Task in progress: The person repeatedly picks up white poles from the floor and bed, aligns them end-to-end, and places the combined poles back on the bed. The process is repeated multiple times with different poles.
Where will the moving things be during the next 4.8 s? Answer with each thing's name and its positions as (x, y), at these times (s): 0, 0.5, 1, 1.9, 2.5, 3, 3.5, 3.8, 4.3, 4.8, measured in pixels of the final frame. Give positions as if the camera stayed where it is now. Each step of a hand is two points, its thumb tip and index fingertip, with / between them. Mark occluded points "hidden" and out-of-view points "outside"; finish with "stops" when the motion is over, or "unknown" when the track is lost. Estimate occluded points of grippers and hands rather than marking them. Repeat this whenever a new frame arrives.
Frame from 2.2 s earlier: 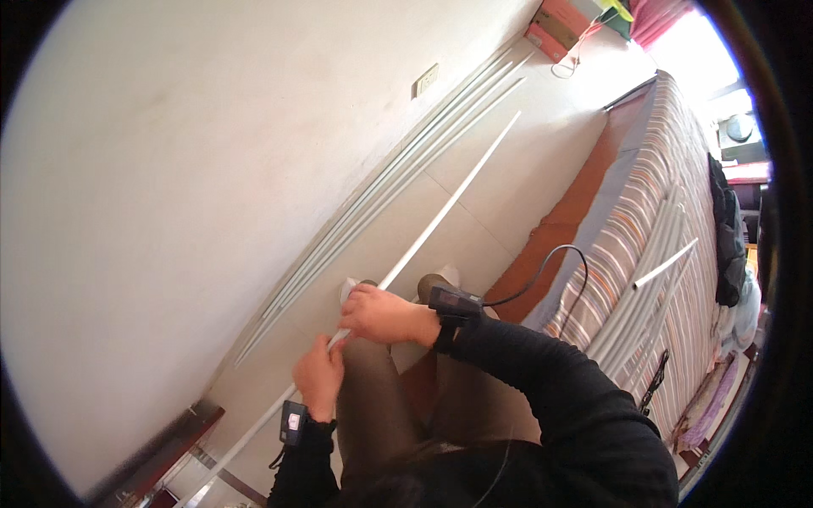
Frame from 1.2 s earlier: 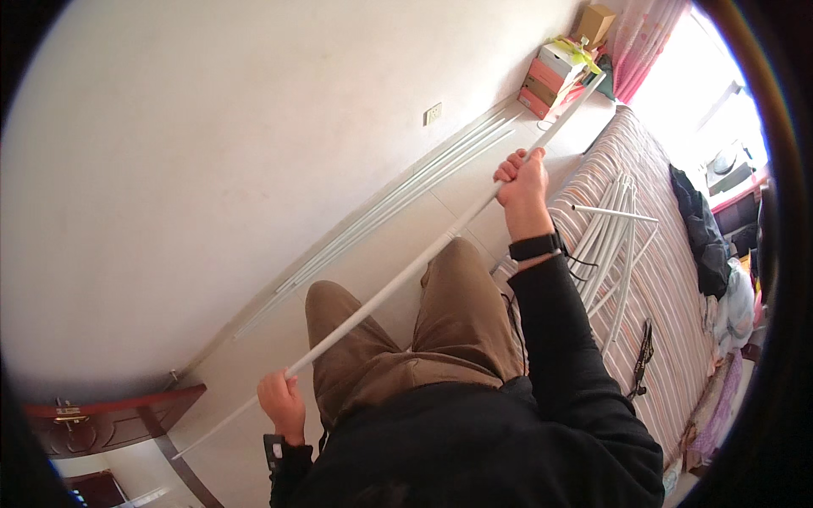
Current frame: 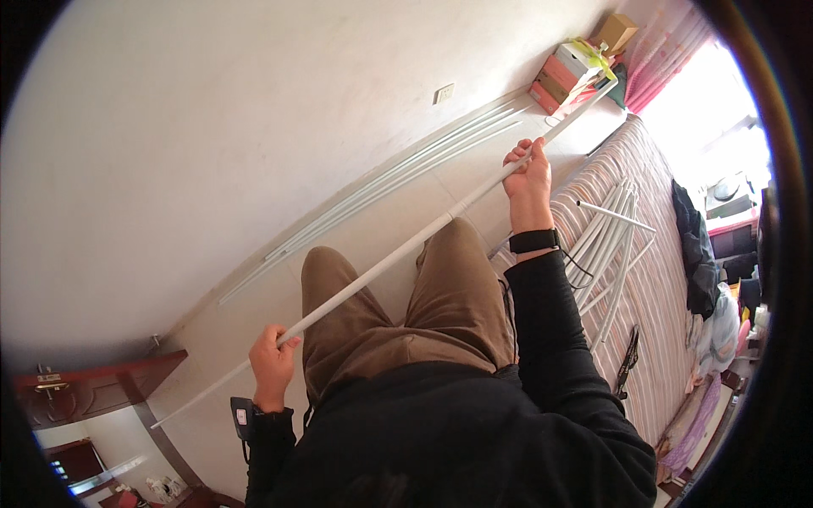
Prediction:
white folding pole: (381, 267) (380, 266) (381, 269) (387, 276) (389, 278) (400, 271) (362, 248) (353, 246) (341, 254) (361, 252)
left hand: (296, 335)/(284, 337) (300, 334)/(285, 335) (301, 336)/(289, 337) (310, 339)/(303, 344) (310, 339)/(302, 347) (329, 351)/(323, 357) (332, 293)/(321, 292) (323, 291)/(311, 284) (285, 316)/(268, 324) (309, 317)/(293, 321)
right hand: (543, 138)/(529, 142) (544, 135)/(531, 134) (543, 140)/(528, 138) (549, 133)/(536, 137) (551, 134)/(536, 139) (550, 129)/(536, 122) (496, 141)/(437, 131) (524, 93)/(504, 111) (504, 114)/(480, 123) (532, 93)/(509, 99)

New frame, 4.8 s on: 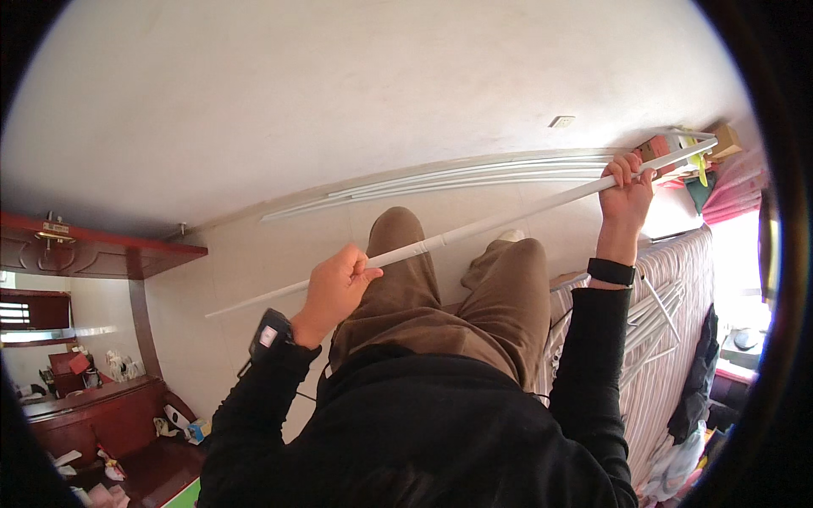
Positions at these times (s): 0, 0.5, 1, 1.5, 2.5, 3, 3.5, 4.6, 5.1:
white folding pole: (464, 232) (464, 259) (481, 234) (505, 159) (521, 198) (526, 196) (490, 222) (496, 228) (517, 225)
left hand: (381, 272)/(361, 269) (391, 291)/(382, 288) (376, 270)/(369, 263) (590, 309)/(588, 276) (552, 401)/(557, 379) (534, 306)/(543, 283) (394, 260)/(378, 247) (392, 254)/(382, 254) (387, 277)/(385, 280)
right hand: (655, 167)/(639, 162) (649, 179)/(642, 180) (646, 175)/(641, 177) (623, 166)/(624, 159) (616, 166)/(603, 160) (631, 166)/(615, 162) (665, 176)/(648, 175) (669, 184)/(660, 178) (680, 197)/(672, 191)

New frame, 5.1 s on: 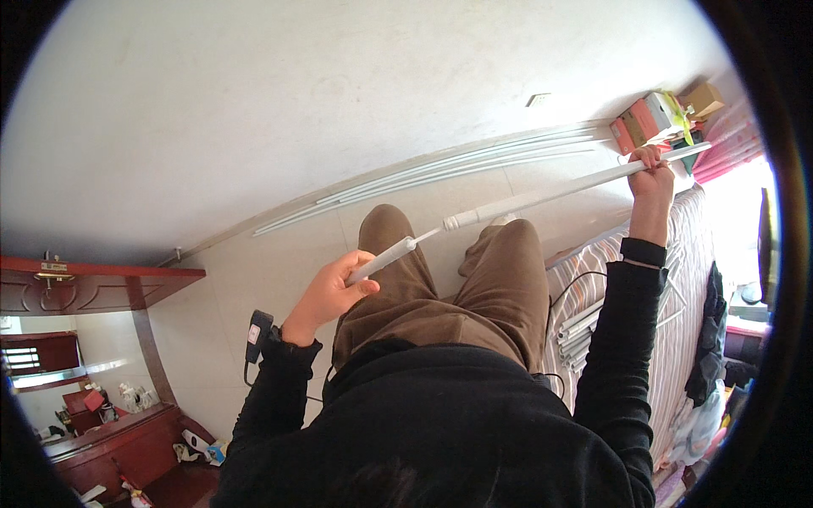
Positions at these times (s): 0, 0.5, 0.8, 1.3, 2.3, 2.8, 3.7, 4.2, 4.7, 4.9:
white folding pole: (502, 207) outside (276, 105) (301, 147) (542, 140) (606, 158) (663, 386) (621, 373) (607, 335) (610, 337)
left hand: (377, 274)/(377, 278) (275, 115)/(264, 45) (424, 106)/(406, 55) (91, 183)/(131, 188) (387, 167)/(415, 171) (489, 277)/(481, 214) (498, 285)/(502, 265) (493, 279)/(491, 263) (476, 264)/(476, 252) (449, 247)/(451, 236)
right hand: (666, 159)/(656, 153) (596, 79)/(591, 92) (467, 95)/(455, 130) (472, 199)/(517, 168) (515, 162)/(528, 134) (665, 141)/(656, 152) (644, 398)/(647, 403) (610, 377)/(619, 381) (604, 346)/(614, 350) (609, 349)/(617, 363)

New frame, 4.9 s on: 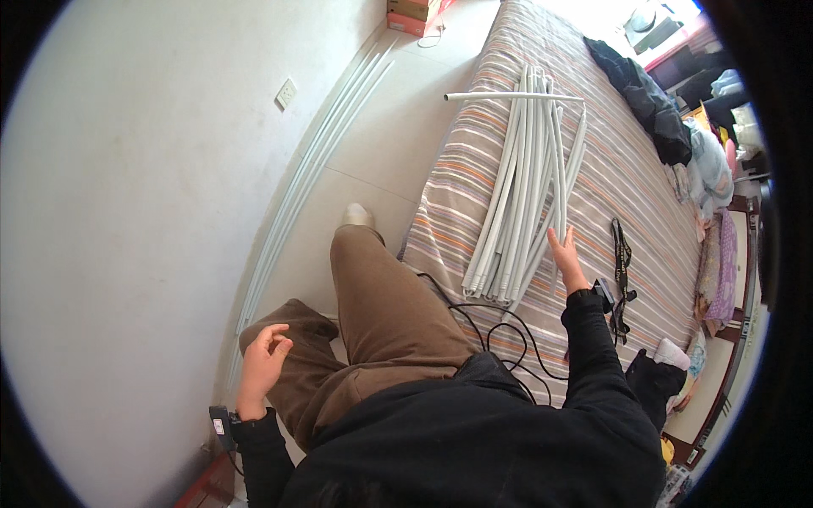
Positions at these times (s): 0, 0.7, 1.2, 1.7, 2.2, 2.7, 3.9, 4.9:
white folding pole: (544, 210) (553, 186) hidden hidden hidden hidden hidden hidden
white folding pole: (311, 185) (311, 185) (311, 185) (311, 185) (269, 224) (266, 221) (192, 356) (222, 438)
left hand: (289, 342)/(286, 329) (257, 321)/(255, 316) (257, 336)/(252, 332) (253, 352)/(251, 348) (251, 357)/(249, 352) (258, 343)/(255, 339) (280, 443)/(277, 455) (281, 452)/(275, 461)
right hand: (547, 230)/(571, 225) (566, 233)/(590, 225) (237, 271)/(238, 257) (291, 241)/(295, 240) (309, 238)/(307, 237) (301, 255)/(301, 254) (263, 220)/(284, 182) (289, 110)/(257, 151)

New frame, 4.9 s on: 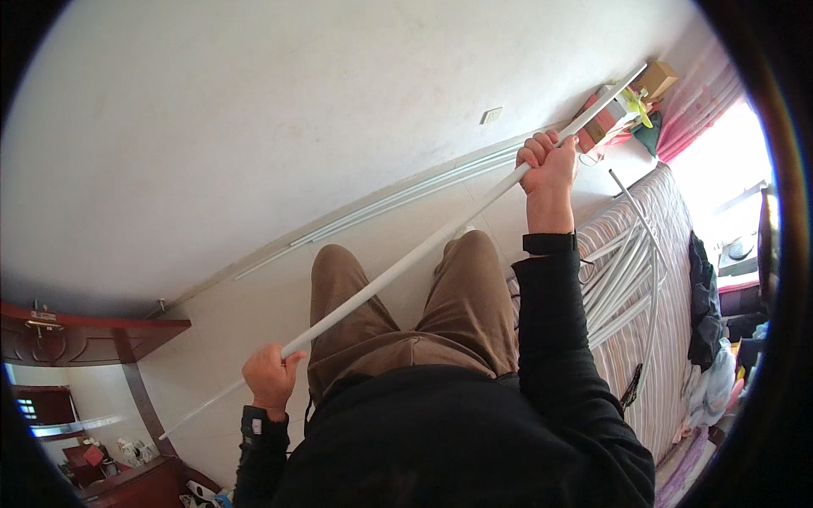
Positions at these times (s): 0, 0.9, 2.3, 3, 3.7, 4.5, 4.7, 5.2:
white folding pole: (400, 267) (404, 274) (412, 270) (408, 270) (415, 267) (382, 210) (376, 231) (370, 246)
left hand: (305, 355)/(284, 359) (304, 352)/(292, 348) (304, 356)/(300, 360) (301, 356)/(298, 360) (318, 358)/(311, 360) (301, 306)/(299, 308) (346, 273)/(336, 270) (309, 314)/(294, 309)
right hand: (574, 134)/(553, 135) (577, 139)/(563, 136) (563, 133)/(550, 131) (558, 127)/(543, 123) (563, 128)/(546, 117) (511, 130)/(495, 126) (500, 147)/(498, 124) (582, 82)/(566, 92)

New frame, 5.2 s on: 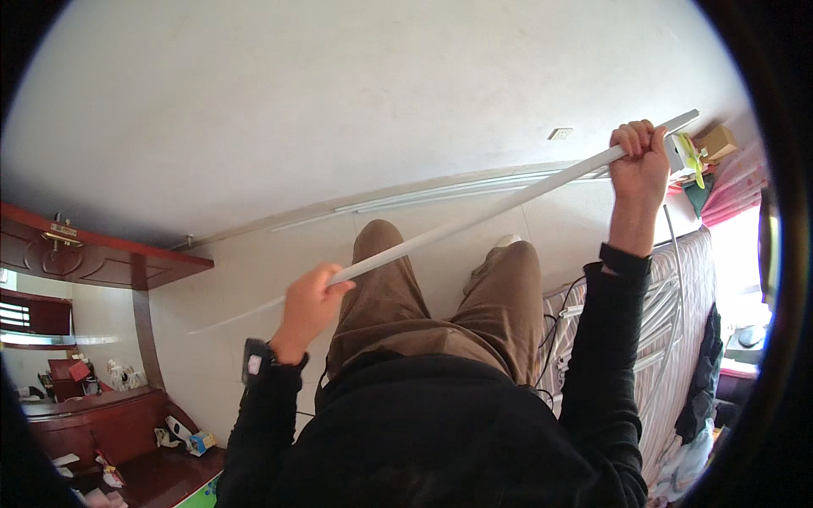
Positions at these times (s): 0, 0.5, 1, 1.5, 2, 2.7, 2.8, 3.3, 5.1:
white folding pole: (445, 231) (421, 234) (441, 245) (439, 238) (449, 235) (451, 232) (453, 237) (462, 245) (312, 127)
left hand: (353, 283)/(339, 275) (335, 278)/(311, 284) (356, 286)/(343, 286) (345, 276)/(335, 272) (346, 277)/(336, 270) (341, 276)/(329, 276) (341, 279)/(330, 280) (345, 302)/(336, 302) (127, 143)/(159, 142)
right hand: (663, 130)/(649, 135) (650, 152)/(628, 152) (671, 143)/(654, 149) (675, 150)/(658, 155) (676, 155)/(659, 158) (677, 150)/(659, 153) (676, 151)/(658, 153) (680, 147)/(663, 149) (546, 190)/(527, 200)

